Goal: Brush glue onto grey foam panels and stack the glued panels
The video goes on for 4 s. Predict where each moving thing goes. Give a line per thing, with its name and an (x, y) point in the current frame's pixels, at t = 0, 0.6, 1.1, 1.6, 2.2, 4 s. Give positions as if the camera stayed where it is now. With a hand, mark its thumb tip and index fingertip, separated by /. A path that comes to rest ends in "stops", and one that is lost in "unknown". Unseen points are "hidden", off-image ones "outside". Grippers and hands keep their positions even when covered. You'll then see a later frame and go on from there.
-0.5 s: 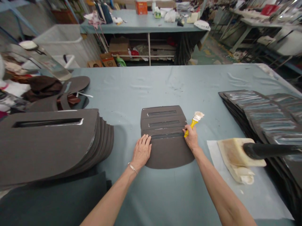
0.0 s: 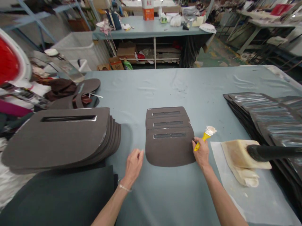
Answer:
yellow-handled glue brush: (205, 137) (175, 162) (195, 164) (208, 169) (224, 173) (153, 155)
dark green fabric sheet: (59, 198) outside (170, 177) (173, 176) (187, 191) (137, 181)
left hand: (142, 153)/(141, 159) (95, 205)/(95, 197) (156, 174)/(154, 163) (153, 166)/(153, 163) (168, 176)/(168, 172) (33, 189)/(31, 175)
right hand: (194, 143)/(194, 140) (165, 173)/(166, 169) (180, 170)/(185, 167) (191, 172)/(196, 168) (202, 176)/(208, 171) (144, 168)/(153, 142)

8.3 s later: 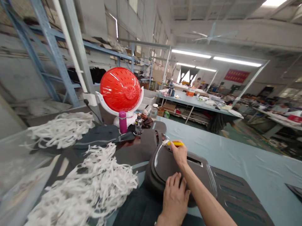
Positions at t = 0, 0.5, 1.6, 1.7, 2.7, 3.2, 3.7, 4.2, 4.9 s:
yellow-handled glue brush: (174, 144) (226, 171) (215, 183) (183, 159) (239, 211) (248, 202) (246, 199) (235, 194) outside
grey slotted foam panel: (182, 168) (182, 168) (182, 168) (182, 168) (182, 168) (181, 168) (180, 165) (183, 167) (234, 187)
left hand: (187, 191)/(186, 179) (190, 191)/(189, 180) (179, 178)/(175, 169) (178, 176)/(175, 170) (186, 176)/(186, 174) (221, 181)/(213, 177) (222, 180)/(212, 179) (219, 178)/(207, 177) outside
right hand: (170, 144)/(170, 145) (227, 170)/(226, 172) (214, 181)/(211, 179) (185, 159)/(182, 158) (244, 209)/(238, 206) (244, 200)/(233, 189) (233, 196)/(228, 190) (225, 199)/(222, 188) outside

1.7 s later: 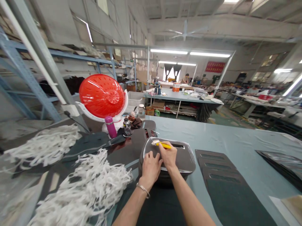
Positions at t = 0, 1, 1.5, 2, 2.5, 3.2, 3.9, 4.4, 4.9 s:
yellow-handled glue brush: (162, 145) (205, 173) (213, 165) (211, 163) (207, 163) (252, 194) outside (281, 205) (278, 206)
grey slotted foam panel: (170, 155) (170, 155) (167, 155) (167, 153) (168, 154) (205, 161) (249, 218) (246, 209) (246, 210)
left hand: (161, 160)/(159, 156) (167, 158)/(169, 157) (196, 156)/(191, 155) (197, 155)/(190, 157) (188, 152)/(182, 154) (216, 168)/(219, 164) (229, 201)/(221, 204) (229, 204)/(220, 196) (227, 204)/(220, 197)
right hand: (163, 144)/(162, 145) (207, 170)/(205, 170) (209, 164)/(204, 159) (201, 164)/(199, 160) (200, 169)/(198, 161) (233, 187)/(225, 185) (286, 222)/(290, 225) (270, 206)/(270, 205) (268, 206)/(269, 205)

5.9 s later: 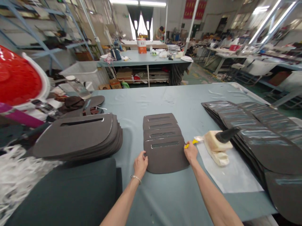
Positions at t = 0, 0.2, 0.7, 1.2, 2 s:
yellow-handled glue brush: (193, 143) (193, 143) (193, 142) (193, 142) (133, 166)
dark green fabric sheet: (71, 193) (71, 193) (71, 193) (71, 193) (75, 200)
left hand: (146, 157)/(146, 153) (146, 157)/(146, 153) (146, 158)/(146, 153) (146, 158)/(146, 153) (106, 185)/(108, 179)
right hand: (187, 146)/(187, 145) (187, 146)/(187, 145) (186, 145)/(187, 144) (186, 145)/(187, 144) (125, 176)/(129, 170)

